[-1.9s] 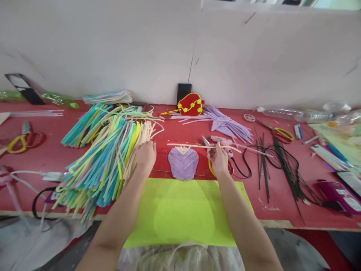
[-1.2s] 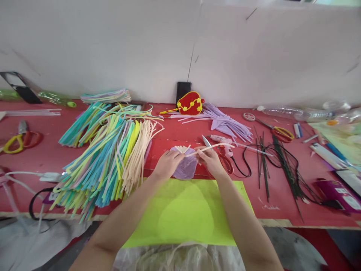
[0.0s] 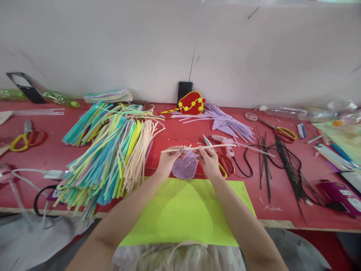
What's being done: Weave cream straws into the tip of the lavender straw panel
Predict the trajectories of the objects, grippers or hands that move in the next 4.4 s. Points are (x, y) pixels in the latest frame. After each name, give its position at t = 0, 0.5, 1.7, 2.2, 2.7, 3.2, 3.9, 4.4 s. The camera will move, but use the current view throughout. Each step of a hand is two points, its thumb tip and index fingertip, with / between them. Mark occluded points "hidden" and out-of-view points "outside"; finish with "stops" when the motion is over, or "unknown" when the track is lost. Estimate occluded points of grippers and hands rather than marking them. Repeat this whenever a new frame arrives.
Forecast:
cream pipe-cleaner straw: (199, 148) (196, 149) (192, 166) (192, 167) (192, 167) (192, 168) (195, 161) (195, 162)
left hand: (184, 151)/(184, 149) (181, 149)/(180, 151) (175, 161)/(178, 151) (176, 161)/(177, 151) (176, 161)/(178, 152) (178, 162)/(179, 152) (179, 164)/(181, 153) (179, 166)/(183, 155)
right hand: (200, 148)/(198, 150) (198, 151)/(198, 151) (190, 163)/(189, 166) (191, 164)/(190, 167) (192, 165)/(190, 168) (191, 166)/(190, 168) (194, 160)/(189, 159) (194, 161)/(188, 160)

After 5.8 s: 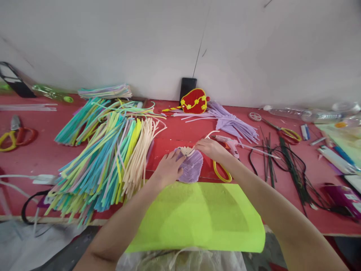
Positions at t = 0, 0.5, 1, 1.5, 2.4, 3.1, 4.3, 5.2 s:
right hand: (198, 150)/(194, 151) (199, 148)/(196, 150) (198, 147)/(197, 150) (198, 148)/(197, 150) (198, 148)/(196, 150) (197, 149)/(196, 150) (199, 148)/(194, 149) (207, 146)/(200, 146)

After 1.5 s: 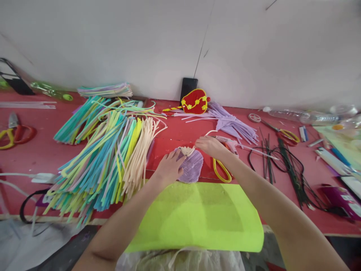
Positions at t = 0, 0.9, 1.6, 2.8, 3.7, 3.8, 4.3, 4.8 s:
right hand: (198, 148)/(197, 150) (198, 148)/(197, 150) (197, 149)/(196, 150) (199, 148)/(194, 149) (208, 146)/(201, 146) (205, 149)/(198, 148) (200, 156)/(191, 151) (203, 159)/(194, 151)

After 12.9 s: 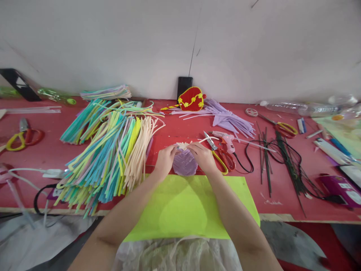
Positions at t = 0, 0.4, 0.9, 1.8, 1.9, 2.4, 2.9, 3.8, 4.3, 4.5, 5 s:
cream pipe-cleaner straw: (195, 144) (194, 144) (195, 143) (198, 133) (201, 134) (202, 139) (196, 132) (199, 131) (201, 130) (201, 131) (201, 128)
left hand: (177, 148)/(180, 148) (176, 148)/(179, 150) (176, 146)/(180, 151) (184, 153)/(185, 152) (184, 154)/(186, 153) (185, 156)/(186, 159) (184, 153)/(184, 155) (185, 151)/(183, 154) (187, 153)/(185, 153) (186, 151)/(183, 152) (183, 149)/(181, 151)
right hand: (190, 150)/(185, 149) (190, 150)/(184, 150) (192, 150)/(184, 148) (187, 147)/(187, 152) (187, 147)/(188, 152) (193, 144)/(191, 147) (201, 140)/(199, 147) (188, 147)/(190, 150) (190, 146)/(191, 149) (190, 146)/(192, 149) (185, 150)/(186, 150)

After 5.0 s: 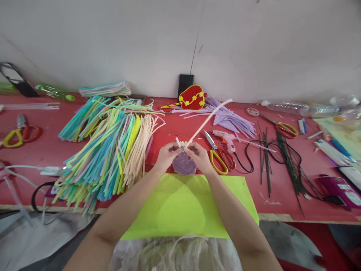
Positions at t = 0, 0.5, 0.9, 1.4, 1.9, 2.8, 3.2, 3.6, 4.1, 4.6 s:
cream pipe-cleaner straw: (201, 127) (190, 134) (192, 132) (192, 124) (198, 130) (189, 129) (191, 130) stops
left hand: (183, 148)/(181, 150) (186, 150)/(183, 150) (181, 146)/(178, 146) (181, 146)/(178, 145) (182, 147)/(180, 146) (187, 164)/(187, 150) stops
right hand: (185, 149)/(186, 149) (187, 148)/(187, 153) (186, 147)/(187, 153) (188, 147)/(187, 147) (193, 140)/(192, 145) (186, 136)/(186, 142) stops

